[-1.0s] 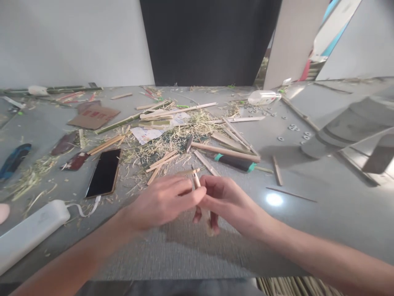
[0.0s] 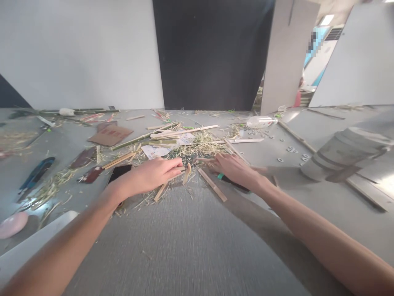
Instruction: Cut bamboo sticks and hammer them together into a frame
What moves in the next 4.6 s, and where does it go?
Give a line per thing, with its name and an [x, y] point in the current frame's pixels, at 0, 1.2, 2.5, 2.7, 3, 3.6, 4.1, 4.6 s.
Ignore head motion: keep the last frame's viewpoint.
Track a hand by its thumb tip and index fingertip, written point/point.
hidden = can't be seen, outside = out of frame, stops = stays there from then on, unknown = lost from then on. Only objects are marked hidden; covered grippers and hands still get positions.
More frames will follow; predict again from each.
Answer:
small hammer with wooden handle: [215, 164] [211, 169] [217, 166] [211, 175] [212, 175] [218, 172] [213, 179] [217, 174]
short bamboo strip: [188, 172] [181, 173] [184, 171] [184, 171] [184, 172] [185, 170] [176, 160] [187, 170]
left hand: [181, 170]/[176, 177] [173, 173]/[168, 179] [177, 176]/[176, 180] [178, 176]/[176, 181] [177, 178]/[176, 180] [179, 176]/[178, 179] [175, 171]/[176, 175] [178, 178]/[175, 184]
right hand: [216, 163]/[219, 166] [214, 168]/[226, 179] [219, 170]/[229, 180] [215, 175]/[226, 184] [215, 175]/[225, 184] [218, 173]/[228, 185] [216, 179]/[222, 195] [219, 178]/[230, 186]

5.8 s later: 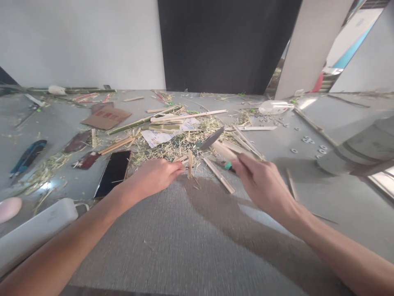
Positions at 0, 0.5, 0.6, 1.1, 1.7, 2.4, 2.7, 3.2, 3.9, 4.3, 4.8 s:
small hammer with wooden handle: [231, 157] [225, 167] [227, 163] [227, 165] [228, 164] [254, 166] stops
small chisel with round wooden handle: [183, 165] hidden hidden hidden hidden [179, 192] [211, 158] stops
short bamboo strip: [191, 161] [194, 161] [194, 161] [189, 163] [196, 161] [201, 175] [202, 185] [208, 180] [208, 182] [208, 183] [201, 190]
short bamboo strip: hidden hidden hidden hidden hidden [179, 171] [189, 180] [185, 173] hidden hidden hidden
left hand: [181, 171]/[177, 175] [183, 172]/[177, 176] [184, 174]/[178, 176] [182, 175]/[179, 178] [182, 177]/[177, 179] [186, 191]/[177, 194] [189, 194]/[180, 193] [180, 170]/[179, 175] [180, 171]/[180, 171] [189, 175]/[193, 173] [198, 187]/[196, 189]
right hand: [231, 165]/[242, 177] [227, 171]/[236, 182] [226, 170]/[236, 181] [224, 172]/[233, 182] [231, 168]/[235, 174] [216, 181]/[205, 172] [211, 187]/[208, 186] [222, 180]/[213, 179] [199, 188]/[194, 188] [211, 182]/[211, 179] [207, 191]/[208, 191]

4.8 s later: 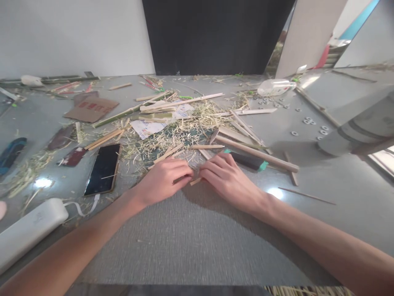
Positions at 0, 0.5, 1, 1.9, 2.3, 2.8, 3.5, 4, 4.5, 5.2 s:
small chisel with round wooden handle: [206, 147] [206, 147] [206, 147] [206, 147] [206, 147] [206, 147] [206, 147] [206, 147] [206, 147] [215, 144]
short bamboo strip: [196, 181] [203, 172] [201, 174] [205, 167] [201, 174] [199, 175] [200, 190] [190, 177] [184, 172] [184, 167]
short bamboo strip: hidden hidden hidden [173, 159] [179, 164] [193, 176] [193, 190] [188, 178] [185, 175] [182, 169]
left hand: [193, 178]/[191, 181] [175, 155]/[176, 161] [157, 145]/[157, 151] [176, 161]/[176, 162] [179, 168]/[184, 157] [196, 180]/[196, 177] [196, 188]/[198, 191] [188, 177]/[192, 181] [182, 168]/[184, 169] [187, 172]/[185, 169]
right hand: [203, 181]/[204, 181] [212, 171]/[210, 173] [211, 177]/[206, 177] [212, 174]/[200, 167] [210, 180]/[203, 177] [203, 181]/[201, 177] [210, 198]/[202, 188] [231, 151]/[229, 153] [236, 147]/[235, 150] [224, 140]/[215, 142]

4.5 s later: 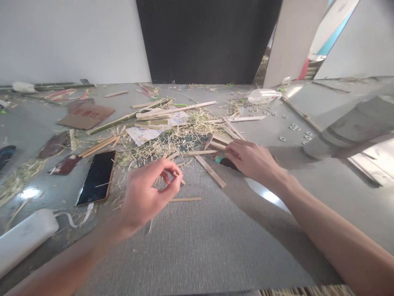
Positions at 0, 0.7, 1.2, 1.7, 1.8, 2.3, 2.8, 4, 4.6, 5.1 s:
small hammer with wooden handle: [225, 146] [225, 146] [225, 146] [225, 146] [225, 146] [225, 146] [225, 146] [225, 146] [243, 157] [256, 140]
small chisel with round wooden handle: [201, 152] [209, 151] [205, 168] [202, 174] [204, 175] [198, 206] [176, 170] [177, 170] [181, 173] [179, 174]
short bamboo strip: [180, 178] [179, 173] [179, 175] [180, 175] [181, 174] [184, 169] [190, 169] [192, 175] [193, 179] [193, 179]
short bamboo strip: [181, 181] [178, 175] [178, 177] [179, 177] [179, 176] [183, 171] [189, 173] [191, 178] [193, 182] [192, 182]
left hand: [178, 174]/[179, 175] [183, 178]/[181, 175] [182, 179]/[179, 179] [187, 181]/[182, 177] [187, 181]/[181, 174] [178, 173]/[174, 174] [173, 179]/[182, 170] [170, 177]/[181, 166] [171, 180]/[185, 169] [170, 181]/[186, 170]
right hand: [229, 153]/[228, 155] [217, 146]/[209, 148] [202, 171]/[200, 170] [198, 176]/[195, 182] [198, 177]/[195, 184] [186, 182]/[184, 170] [186, 163]/[190, 161] [231, 162]/[232, 161] [241, 163]/[242, 164] [261, 150]/[273, 162]

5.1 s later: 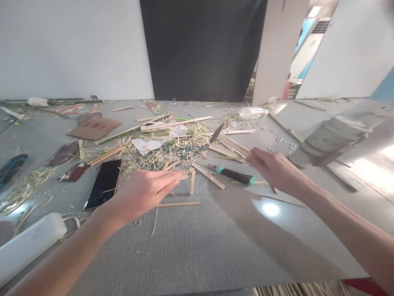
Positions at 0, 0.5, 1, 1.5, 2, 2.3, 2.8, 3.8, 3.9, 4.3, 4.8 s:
small hammer with wooden handle: [241, 150] [247, 168] [245, 182] [246, 199] [228, 199] [223, 202] [226, 209] [251, 187] [246, 191] [248, 191] [247, 195]
small chisel with round wooden handle: [182, 177] [181, 177] [185, 183] [189, 185] [178, 181] [180, 182] [183, 183] [185, 180] [186, 182] [188, 182] [190, 183]
short bamboo strip: [192, 184] [192, 185] [196, 186] [200, 185] [190, 182] [190, 184] [193, 184] [196, 182] [197, 183] stops
left hand: [174, 183]/[187, 174] [175, 184]/[186, 176] [181, 188]/[188, 180] [184, 191]/[189, 184] [173, 188]/[177, 180] [175, 189]/[180, 180] [179, 190]/[182, 180] [181, 188]/[185, 178] [182, 188]/[186, 178] stops
right hand: [248, 158]/[259, 168] [256, 188]/[275, 202] [260, 201]/[275, 213] [255, 208]/[253, 223] [232, 206]/[234, 225] [228, 210]/[230, 228] [226, 213]/[225, 233] [252, 200]/[265, 213] [249, 201]/[260, 213] [254, 202]/[265, 214] [256, 207]/[265, 218]

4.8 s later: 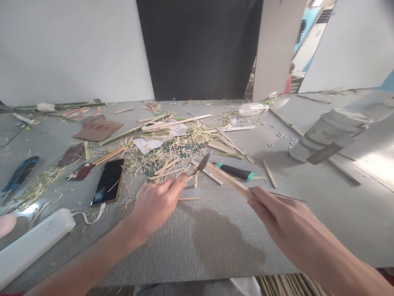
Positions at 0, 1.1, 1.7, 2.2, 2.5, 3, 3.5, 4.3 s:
small hammer with wooden handle: [236, 185] [218, 173] [213, 174] [212, 180] [208, 181] [207, 183] [204, 185] [209, 178]
small chisel with round wooden handle: [187, 178] [176, 192] [174, 199] hidden hidden hidden hidden [175, 195]
short bamboo strip: [196, 178] [193, 187] [185, 201] [185, 197] [184, 198] [183, 197] [182, 188] [189, 194]
short bamboo strip: [196, 180] [186, 198] [176, 213] [177, 204] [178, 205] [176, 203] [176, 191] [183, 202]
left hand: [181, 184]/[185, 176] [176, 195]/[182, 194] [183, 206]/[177, 207] [189, 214]/[174, 209] [188, 208]/[176, 211] [189, 199]/[171, 209] [184, 191]/[170, 202] [177, 199]/[171, 208]
right hand: [250, 199]/[260, 210] [207, 170]/[213, 178] [204, 186]/[207, 185] [202, 188]/[205, 185] [199, 189]/[203, 189] [198, 192]/[202, 192] [195, 188]/[201, 192] [200, 189]/[204, 187]

